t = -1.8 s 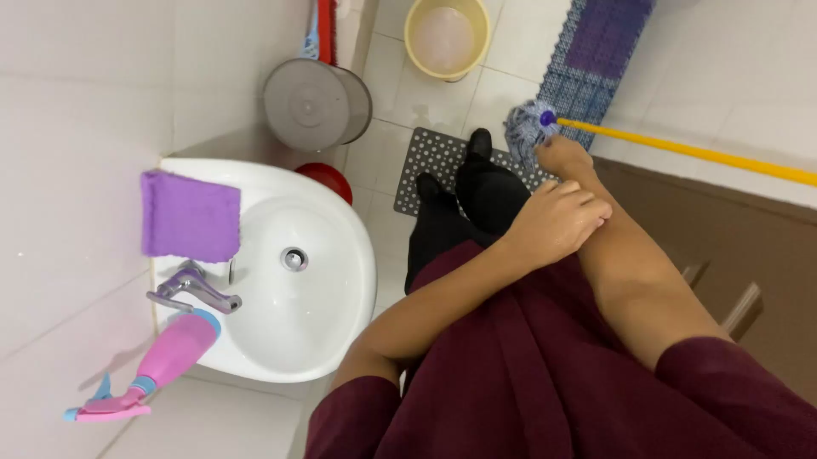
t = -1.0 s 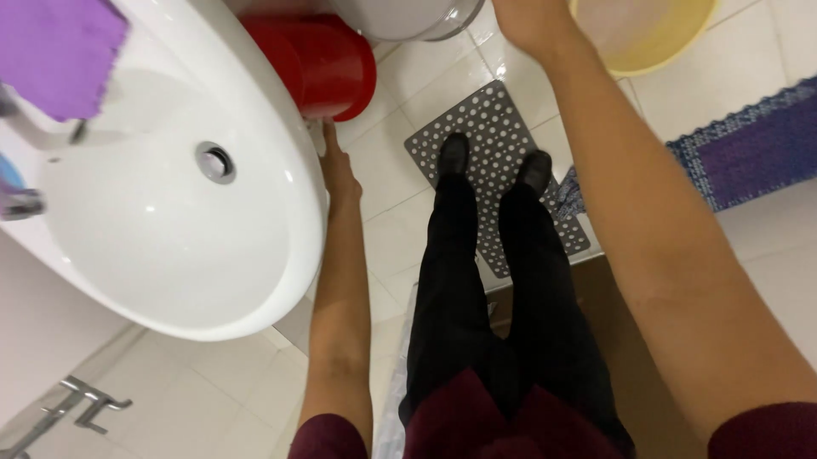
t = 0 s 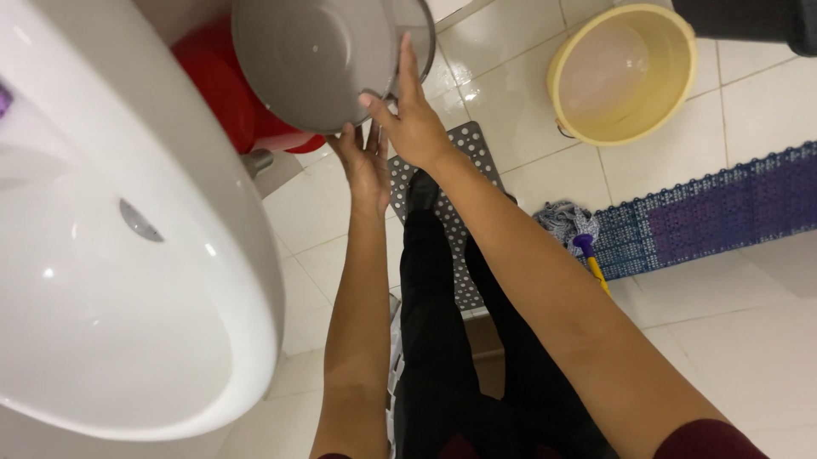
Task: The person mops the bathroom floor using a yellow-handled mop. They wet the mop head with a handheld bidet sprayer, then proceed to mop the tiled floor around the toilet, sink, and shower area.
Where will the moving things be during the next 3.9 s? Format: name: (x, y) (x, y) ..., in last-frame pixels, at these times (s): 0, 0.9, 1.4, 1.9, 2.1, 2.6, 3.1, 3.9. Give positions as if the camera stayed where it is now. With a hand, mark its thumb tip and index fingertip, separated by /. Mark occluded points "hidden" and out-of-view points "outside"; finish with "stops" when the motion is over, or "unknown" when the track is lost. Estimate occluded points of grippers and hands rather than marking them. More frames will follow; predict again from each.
gray bucket: (329, 57) (351, 20) stops
left hand: (346, 124)/(325, 118) outside outside outside (536, 33)/outside outside outside outside
right hand: (365, 91)/(415, 31) (598, 180)/(597, 171) (572, 152)/(569, 146) (581, 152)/(581, 146) (602, 174)/(602, 170) outside outside outside

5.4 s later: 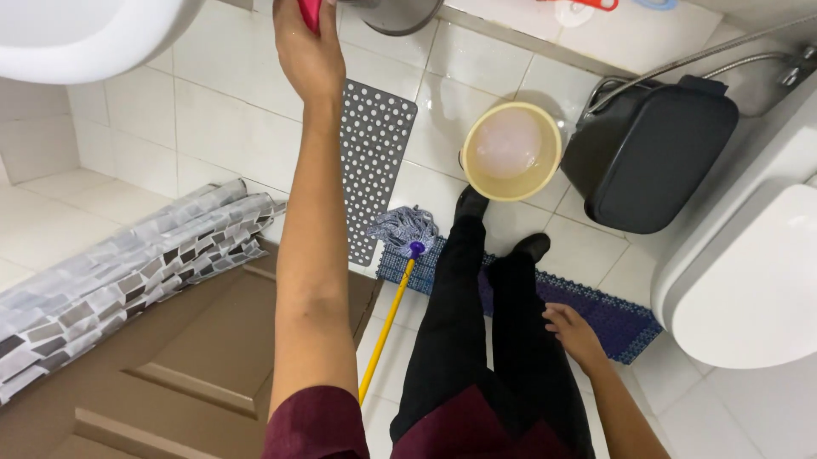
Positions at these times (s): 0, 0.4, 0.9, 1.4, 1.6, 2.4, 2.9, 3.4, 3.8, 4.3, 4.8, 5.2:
pink water dipper: (310, 13) outside stops
yellow bucket: (511, 152) (511, 152) (516, 159) (512, 148) (503, 146) (491, 125) (483, 104) stops
black lidded trash bin: (654, 153) (654, 153) (654, 153) (654, 153) (654, 153) (654, 153) (654, 153) (616, 201) (566, 174) (533, 148) (566, 141) (566, 141)
left hand: outside (376, 151)/(358, 145) (485, 191)/(475, 186) (472, 167)/(466, 158) (460, 158)/(451, 150) (456, 140)/(448, 126) (465, 165)/(450, 154) (596, 199)/(574, 183) (551, 189)/(533, 176) (515, 181)/(492, 159) outside outside
right hand: (552, 311)/(547, 306) (561, 311)/(555, 307) (530, 190)/(547, 189) (510, 176)/(542, 180) (520, 174)/(530, 176) (534, 141)/(542, 119) (534, 185)/(526, 180) (638, 218)/(649, 228) (593, 210)/(601, 207) (569, 229)/(575, 218) (610, 336)/(604, 327) (506, 349)/(494, 339)

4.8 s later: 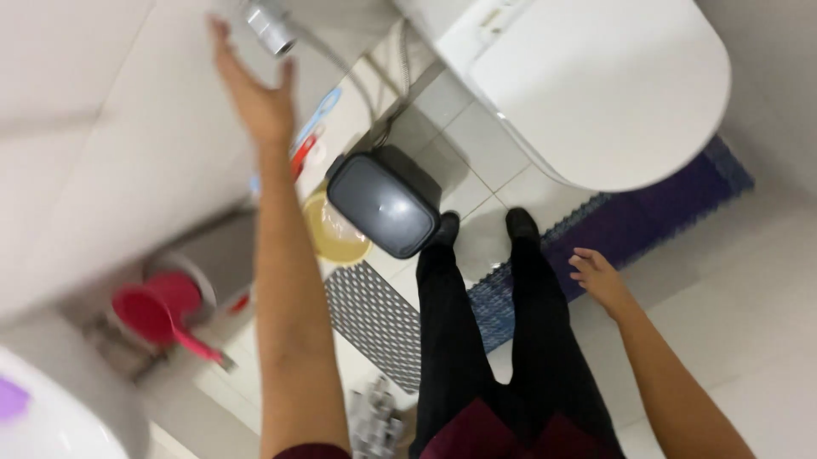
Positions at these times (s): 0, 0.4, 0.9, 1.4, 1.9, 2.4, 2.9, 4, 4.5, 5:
yellow-handled mop: (313, 291) (313, 291) (313, 291) (462, 444) (449, 458) outside (430, 454) (433, 456) (434, 455) outside
chrome bidet sprayer: (269, 27) (237, 3) (573, 271) (570, 342) (470, 381) (466, 409) (501, 378) (541, 383) (551, 396) (573, 421)
left hand: (289, 66)/(221, 27) (251, 7)/outside (570, 279)/(571, 253) (572, 351)/(566, 334) (472, 391)/(461, 378) (476, 420)/(461, 406) (508, 387)/(492, 383) (552, 395)/(532, 391) (561, 407)/(540, 405) (583, 436)/(562, 428)
right hand: (574, 258)/(573, 251) (534, 352)/(529, 349) (524, 363)/(528, 351) (492, 431)/(497, 432) outside outside outside outside outside outside

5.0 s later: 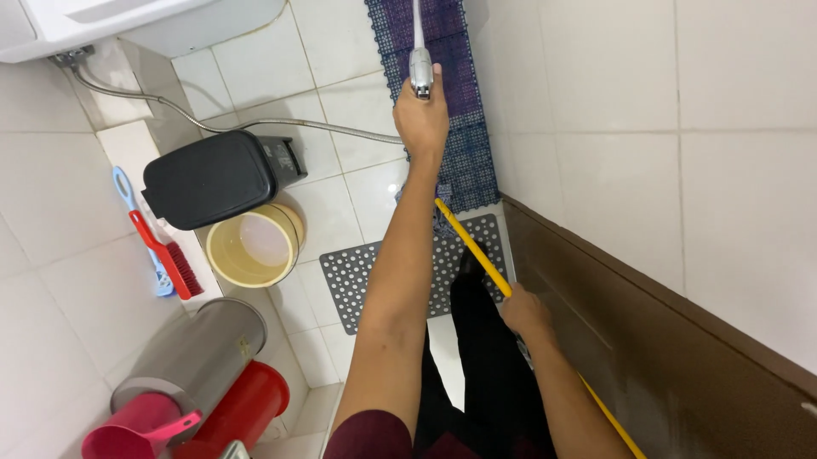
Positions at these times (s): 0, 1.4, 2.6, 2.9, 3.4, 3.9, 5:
chrome bidet sprayer: (420, 73) (451, 181) (440, 189) (438, 194) (434, 197) (418, 213) (406, 246)
left hand: (438, 67)/(438, 96) (454, 191)/(444, 193) (448, 201)/(435, 201) (448, 206)/(435, 207) (443, 208)/(430, 210) (427, 224)/(416, 224) (418, 248)/(406, 255)
right hand: (509, 301)/(517, 284) (514, 303)/(515, 285) (511, 303)/(513, 296) (512, 307)/(515, 297) (511, 309)/(515, 300) (510, 306)/(514, 298) (517, 313)/(520, 301)

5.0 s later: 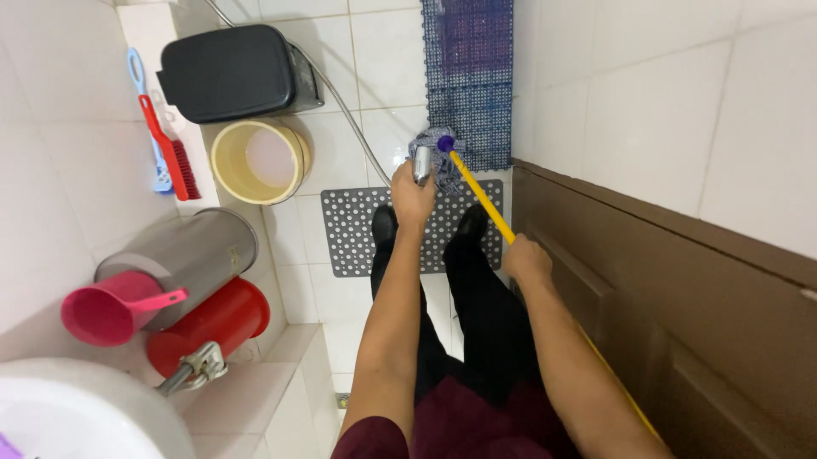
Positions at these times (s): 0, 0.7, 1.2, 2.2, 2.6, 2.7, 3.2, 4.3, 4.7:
yellow-handled mop: (516, 245) (622, 347) outside (544, 403) (517, 411) (524, 435) (566, 438) (569, 449) (570, 453)
chrome bidet sprayer: (421, 164) (365, 251) (339, 261) (407, 232) (414, 241) (418, 235) (441, 241) (419, 241) (420, 239)
left hand: (432, 168)/(419, 175) (381, 257)/(361, 255) (357, 264)/(338, 262) (413, 247)/(398, 234) (403, 246)/(402, 244) (405, 240)/(406, 241) (422, 245)/(428, 243) (404, 242)/(404, 249) (403, 240)/(404, 245)
right hand: (514, 255)/(519, 247) (609, 359)/(612, 354) outside outside outside outside outside stops

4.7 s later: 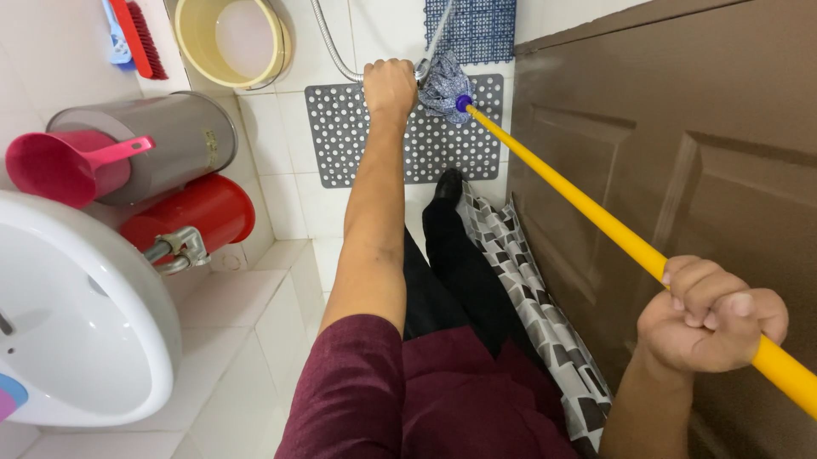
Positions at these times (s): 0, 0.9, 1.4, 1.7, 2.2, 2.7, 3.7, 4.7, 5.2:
yellow-handled mop: (597, 215) (569, 222) (589, 228) (599, 228) (621, 207) outside outside (436, 96) (499, 331)
chrome bidet sprayer: (421, 71) (369, 101) (425, 56) (418, 50) outside outside hidden hidden hidden
left hand: (402, 71)/(403, 81) (356, 112)/(356, 99) (408, 56)/(409, 67) (406, 53)/(405, 57) outside outside outside (471, 136)/(472, 84) (519, 284)/(511, 277)
right hand: (744, 296)/(725, 315) (713, 289)/(699, 301) (688, 284)/(678, 309) (692, 279)/(682, 303) (703, 205)/(686, 242) outside outside (537, 67)/(532, 137) outside

